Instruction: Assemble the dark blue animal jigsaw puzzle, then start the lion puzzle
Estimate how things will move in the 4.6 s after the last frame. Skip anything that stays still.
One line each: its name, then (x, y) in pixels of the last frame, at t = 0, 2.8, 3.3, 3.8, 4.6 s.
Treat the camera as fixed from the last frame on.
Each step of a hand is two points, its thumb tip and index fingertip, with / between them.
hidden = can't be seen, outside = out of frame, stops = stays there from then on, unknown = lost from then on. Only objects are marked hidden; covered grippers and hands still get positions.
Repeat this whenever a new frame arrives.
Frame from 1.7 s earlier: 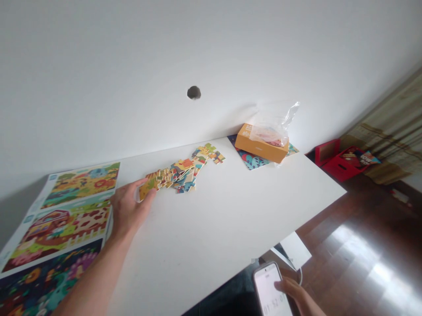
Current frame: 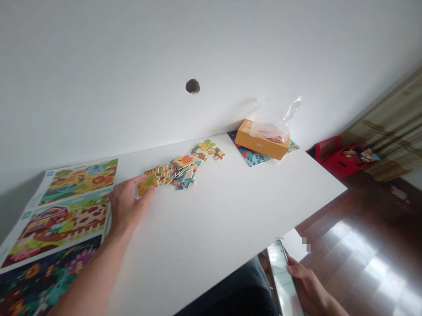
lime green puzzle piece: (146, 184) (144, 187) (145, 186) (148, 186) (159, 191)
left hand: (151, 185)/(145, 176) (147, 190)/(146, 179) (148, 190)/(146, 178) (151, 190)/(147, 174) (163, 192)/(165, 178)

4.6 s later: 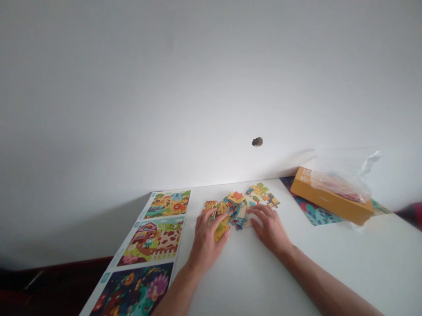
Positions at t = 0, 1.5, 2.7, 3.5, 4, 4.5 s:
lime green puzzle piece: (222, 228) (220, 215) (226, 221) (231, 223) (231, 222) (233, 221)
green and cream puzzle piece: hidden hidden (259, 217) (262, 213) (271, 210) (271, 210)
left hand: (225, 230)/(228, 216) (228, 233)/(230, 218) (224, 232)/(233, 223) (225, 230)/(230, 218) (226, 231)/(229, 225) (225, 230)/(229, 221)
right hand: (255, 219)/(249, 209) (256, 221)/(250, 209) (254, 221)/(253, 211) (259, 217)/(257, 206) (251, 229)/(244, 222) (247, 239)/(238, 232)

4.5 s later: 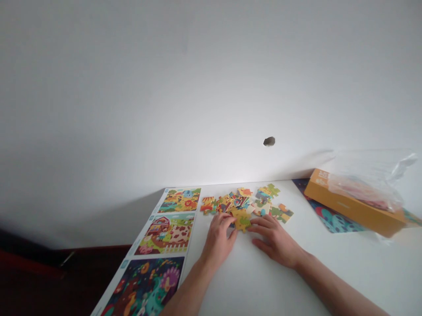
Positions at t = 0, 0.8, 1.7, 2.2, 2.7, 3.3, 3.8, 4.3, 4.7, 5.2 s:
puzzle piece with lion body and yellow grass: (208, 205) (208, 205) (208, 204) (201, 208) (227, 206) (250, 234) (248, 261) stops
lime green puzzle piece: (242, 220) (246, 230) (226, 222) (226, 222) (226, 222) (230, 217) (230, 208) (230, 208) (222, 204) (221, 203)
left hand: (234, 229)/(238, 221) (240, 232)/(241, 221) (208, 222)/(214, 208) (209, 214)/(203, 204) (217, 213)/(215, 207) (221, 225)/(229, 223) (222, 221)/(224, 216) (236, 233)/(240, 216) (230, 226)/(231, 213) (233, 231)/(238, 221)
right hand: (256, 240)/(247, 233) (259, 233)/(252, 235) (270, 223)/(262, 214) (270, 222)/(264, 216) (265, 218)/(259, 215) (254, 238)/(252, 223) (255, 251)/(249, 239) (265, 223)/(258, 208) (275, 215)/(268, 209) (274, 215)/(269, 209)

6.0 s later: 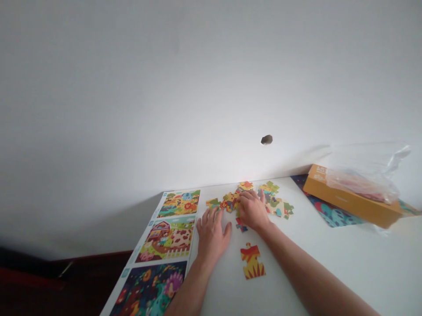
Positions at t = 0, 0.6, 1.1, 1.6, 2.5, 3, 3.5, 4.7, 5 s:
puzzle piece with lion body and yellow grass: (253, 262) (253, 262) (254, 273) (254, 273) (254, 273) (254, 273) (253, 275) (255, 290) (255, 290)
puzzle piece with red lion mane: hidden (231, 204) (231, 204) (231, 204) (231, 215) (232, 225) (238, 237) (245, 252) (245, 252)
orange and green puzzle piece with lion cub: (230, 204) (240, 204) (251, 224) (253, 236) hidden hidden (264, 208) stops
lime green puzzle piece: (234, 200) (245, 197) (249, 210) stops
left hand: (225, 222)/(224, 209) (250, 261)/(250, 248) (244, 240)/(242, 247) (236, 241)/(242, 230) (229, 225)/(236, 213) (228, 228)/(233, 214) (234, 226)/(238, 225) (235, 236)/(248, 230) (231, 235)/(246, 230)
right hand: (239, 205)/(234, 202) (233, 208)/(233, 199) (254, 226)/(252, 216) (256, 244)/(253, 233) (249, 248)/(243, 223) (252, 262)/(245, 232) (260, 292)/(261, 261) (260, 240)/(252, 234) (257, 241)/(249, 228)

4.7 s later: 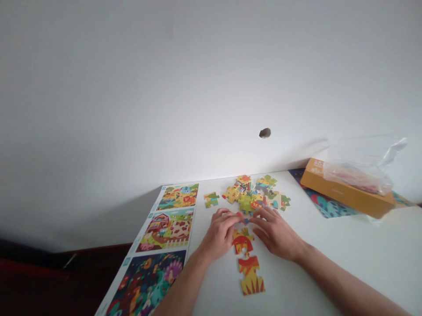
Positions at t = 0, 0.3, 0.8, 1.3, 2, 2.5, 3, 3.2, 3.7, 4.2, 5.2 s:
left hand: (232, 227)/(245, 221) (228, 226)/(243, 221) (233, 234)/(244, 229) (236, 237)/(244, 233) (240, 241)/(244, 233) (240, 244)/(244, 233) (240, 245)/(244, 233) (241, 245)/(244, 233) (243, 252)/(243, 233) stops
right hand: (256, 230)/(249, 225) (254, 231)/(246, 219) (260, 304)/(257, 257) (257, 298)/(252, 253) (258, 299)/(251, 250) (257, 270)/(258, 275) (259, 270)/(264, 276) (259, 269)/(265, 275) (260, 270)/(265, 276) (259, 294)/(251, 280) (255, 298)/(253, 288)

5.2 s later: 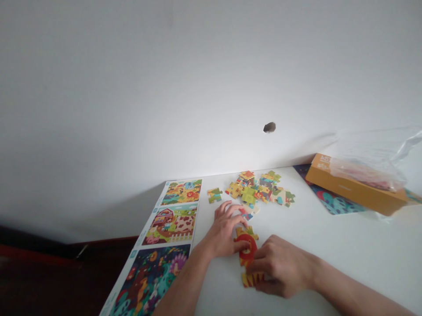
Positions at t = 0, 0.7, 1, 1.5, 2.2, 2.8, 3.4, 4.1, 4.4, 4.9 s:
puzzle piece with lion body and yellow grass: (252, 271) (251, 271) (245, 275) (245, 274) (243, 270) (240, 256) stops
puzzle piece with red lion mane: (247, 241) (247, 241) (244, 244) (244, 244) (242, 241) (238, 233) stops
orange and green puzzle piece with lion cub: (264, 192) (264, 195) (263, 196) (262, 197) (258, 214) (256, 219) (255, 228) stops
left hand: (246, 247)/(247, 229) (243, 233)/(246, 229) (240, 235)/(248, 230) (245, 229)/(249, 217) (237, 235)/(247, 228) (232, 224)/(240, 218) (234, 226)/(242, 220) stops
right hand: (259, 292)/(256, 282) (267, 204)/(263, 196) (262, 206)/(262, 196) (265, 205)/(263, 196) (265, 224)/(259, 210) (268, 231)/(259, 220) (266, 240)/(253, 230) (269, 238)/(253, 229) (268, 238)/(251, 230) (268, 239)/(250, 231)

